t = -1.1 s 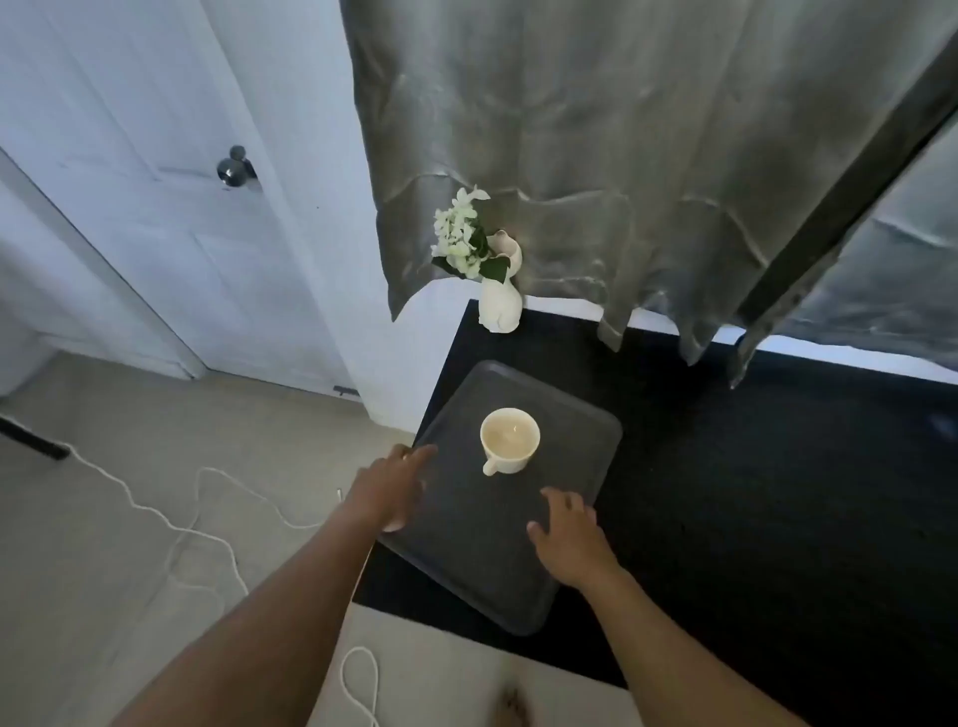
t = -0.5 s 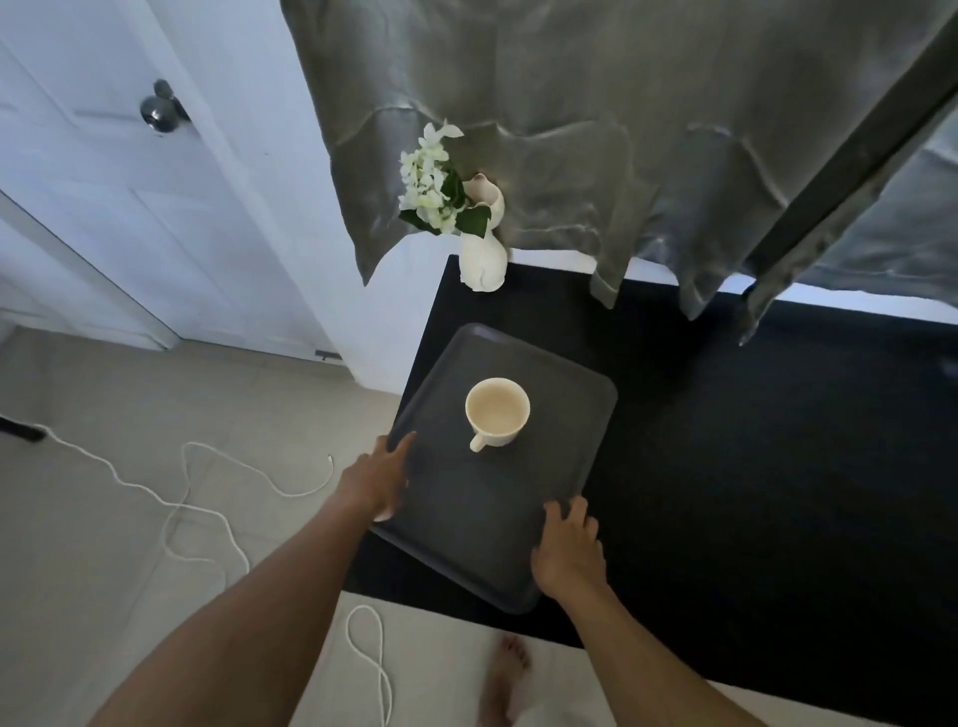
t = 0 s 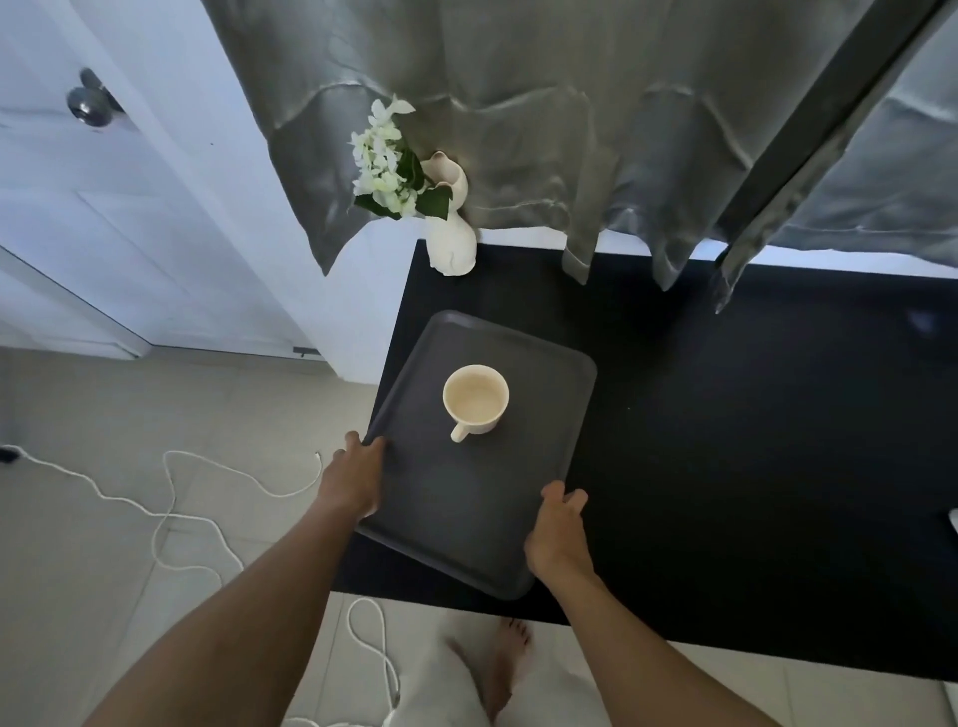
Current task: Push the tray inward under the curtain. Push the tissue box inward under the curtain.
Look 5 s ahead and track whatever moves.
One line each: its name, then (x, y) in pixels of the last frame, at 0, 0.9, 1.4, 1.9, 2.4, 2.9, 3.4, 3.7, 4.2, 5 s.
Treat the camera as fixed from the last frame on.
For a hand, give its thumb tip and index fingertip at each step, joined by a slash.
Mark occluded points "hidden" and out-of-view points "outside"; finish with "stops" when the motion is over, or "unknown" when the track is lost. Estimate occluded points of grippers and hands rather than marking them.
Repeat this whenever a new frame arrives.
dark gray tray with cream cup: (477, 447) (539, 399) (555, 369) (557, 349) (554, 348) (544, 342) stops
white tissue box with wooden lid: (953, 520) (953, 520) (953, 520) (953, 520) (953, 520) (953, 520) (953, 520) (953, 520) (953, 520) outside
left hand: (361, 482)/(379, 444) (453, 418)/(459, 404) (474, 386)/(477, 373) (476, 365)/(481, 355) (477, 359)/(479, 353) (527, 338)/(527, 345) (663, 364)/(647, 382) (794, 440)/(782, 451) outside outside
right hand: (539, 535)/(544, 492) (613, 447)/(614, 438) (632, 398)/(631, 392) (627, 362)/(625, 364) (612, 360)/(611, 361) (634, 353)/(626, 366) (759, 400)/(747, 417) (912, 496)/(891, 509) outside outside

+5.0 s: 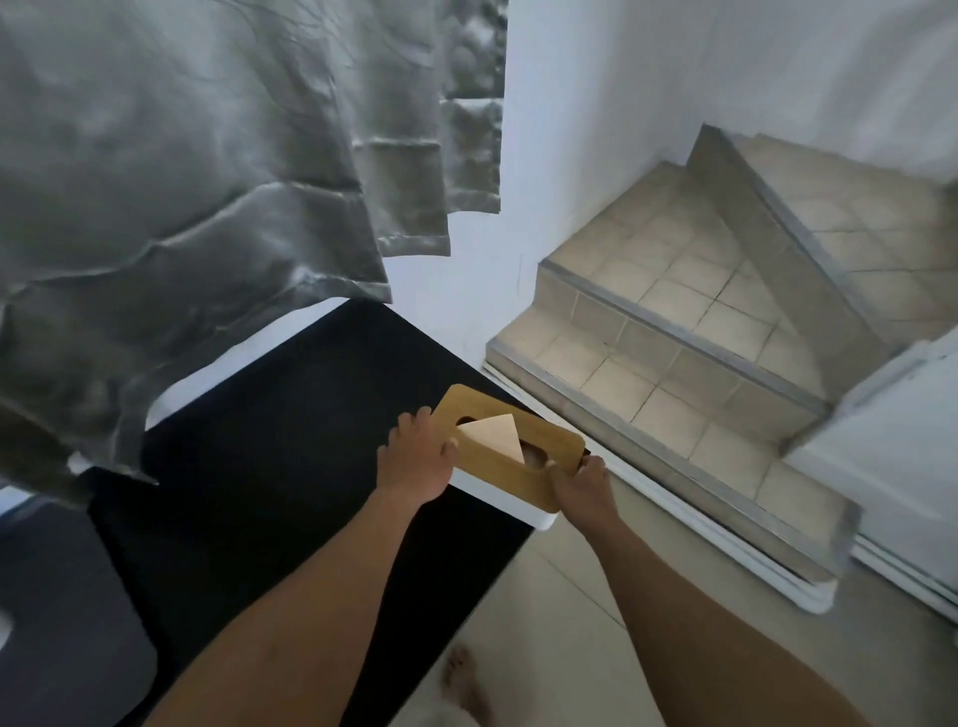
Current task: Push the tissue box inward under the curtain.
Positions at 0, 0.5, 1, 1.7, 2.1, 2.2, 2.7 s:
white tissue box with wooden lid: (503, 454) (508, 459) (379, 432) (303, 437) (270, 411) (267, 405) (250, 401)
left hand: (454, 437)/(430, 411) (452, 416)/(436, 409) (293, 423)/(268, 429) (215, 429)/(179, 447) (187, 405)/(151, 418) (182, 400)/(143, 413) (172, 391)/(141, 414)
right hand: (547, 457)/(576, 457) (530, 441)/(550, 447) (376, 399)/(402, 391) (281, 382)/(322, 375) (251, 359)/(280, 341) (246, 355)/(273, 338) (237, 341)/(255, 334)

